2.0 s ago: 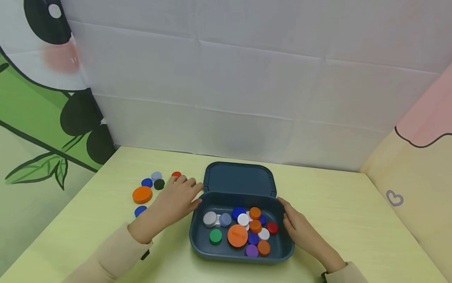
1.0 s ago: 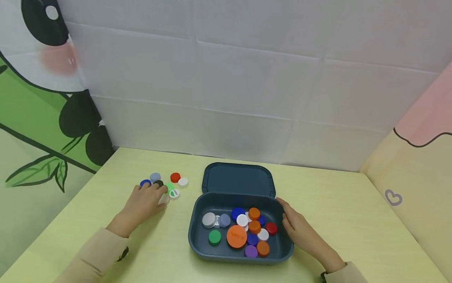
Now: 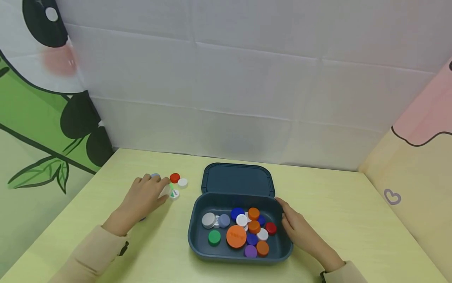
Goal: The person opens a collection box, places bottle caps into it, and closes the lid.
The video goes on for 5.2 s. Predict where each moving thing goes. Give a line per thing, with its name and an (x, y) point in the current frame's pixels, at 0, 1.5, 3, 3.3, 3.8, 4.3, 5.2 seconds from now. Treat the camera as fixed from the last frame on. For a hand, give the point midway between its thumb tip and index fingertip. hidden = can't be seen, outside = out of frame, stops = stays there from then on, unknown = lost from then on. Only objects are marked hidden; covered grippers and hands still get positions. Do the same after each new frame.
white bottle cap: (165, 191) (227, 218) stops
blue bottle cap: (147, 210) (147, 210) hidden hidden (149, 209) (149, 209) (182, 193)
left hand: (161, 191) (223, 219) (182, 188) (159, 194) (148, 207) (147, 211) (180, 194)

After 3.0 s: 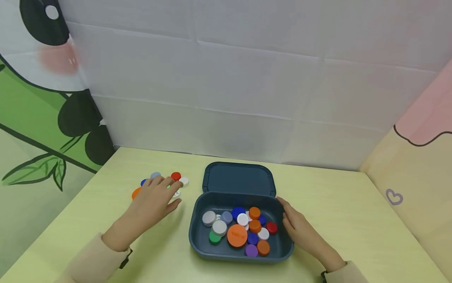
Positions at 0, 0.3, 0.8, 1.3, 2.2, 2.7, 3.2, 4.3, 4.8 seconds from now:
blue bottle cap: hidden hidden (141, 212) (141, 212) (175, 199) (210, 204) (219, 212) stops
left hand: (175, 194) (152, 198) (140, 210) (139, 214) (173, 199) (208, 205) (215, 208) (215, 205) (192, 188)

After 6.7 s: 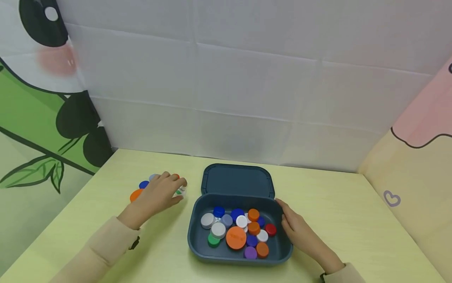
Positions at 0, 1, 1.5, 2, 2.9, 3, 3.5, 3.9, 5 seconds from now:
white bottle cap with green logo: (180, 191) (209, 229) (206, 235) (205, 236) stops
large orange bottle cap: (136, 196) (136, 196) (136, 196) (136, 196) (136, 196) (136, 196) (139, 196) (142, 195) (152, 189)
left hand: (178, 193) (205, 228) (201, 232) (201, 231) (188, 203) (182, 198) (150, 189) (140, 192) (150, 189)

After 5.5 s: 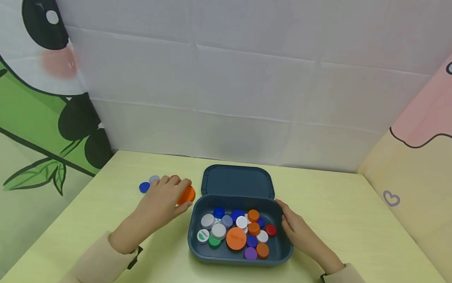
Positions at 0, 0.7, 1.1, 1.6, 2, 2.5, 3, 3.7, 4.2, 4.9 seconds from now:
large orange bottle cap: (186, 195) (210, 218) (212, 222) (211, 223) (209, 225) (205, 222) stops
light green bottle cap: (165, 191) (165, 191) (165, 191) (165, 191) (165, 191) (165, 191) (166, 191) (167, 191) (168, 191) (190, 193)
left hand: (185, 194) (210, 217) (212, 221) (210, 222) (209, 223) (200, 201) (174, 189) (162, 190) (162, 190) (187, 193)

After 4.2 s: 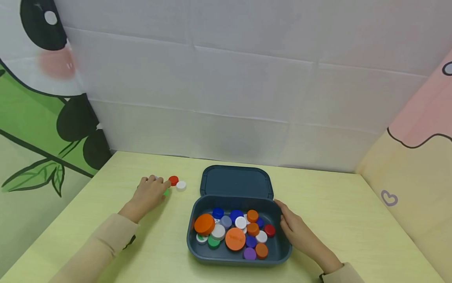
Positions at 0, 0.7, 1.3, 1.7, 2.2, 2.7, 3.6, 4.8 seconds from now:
light green bottle cap: (167, 192) (189, 193) (220, 234) (221, 247) (221, 251) (219, 251) (211, 261) (211, 261)
left hand: (161, 191) (186, 194) (218, 234) (219, 248) (217, 254) (218, 253) (195, 193) (177, 189)

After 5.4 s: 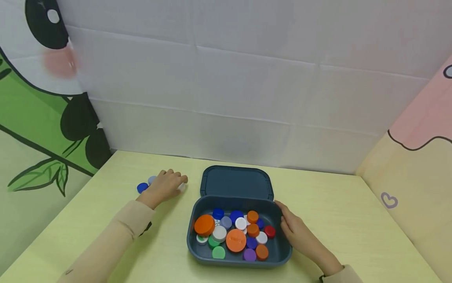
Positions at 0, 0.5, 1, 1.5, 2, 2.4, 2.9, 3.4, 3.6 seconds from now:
small white bottle cap: (182, 186) (187, 182) (210, 192) (225, 215) (227, 224) (229, 225) stops
left hand: (177, 187) (186, 183) (207, 193) (222, 215) (225, 226) (224, 226) (225, 222) (214, 200) (204, 189)

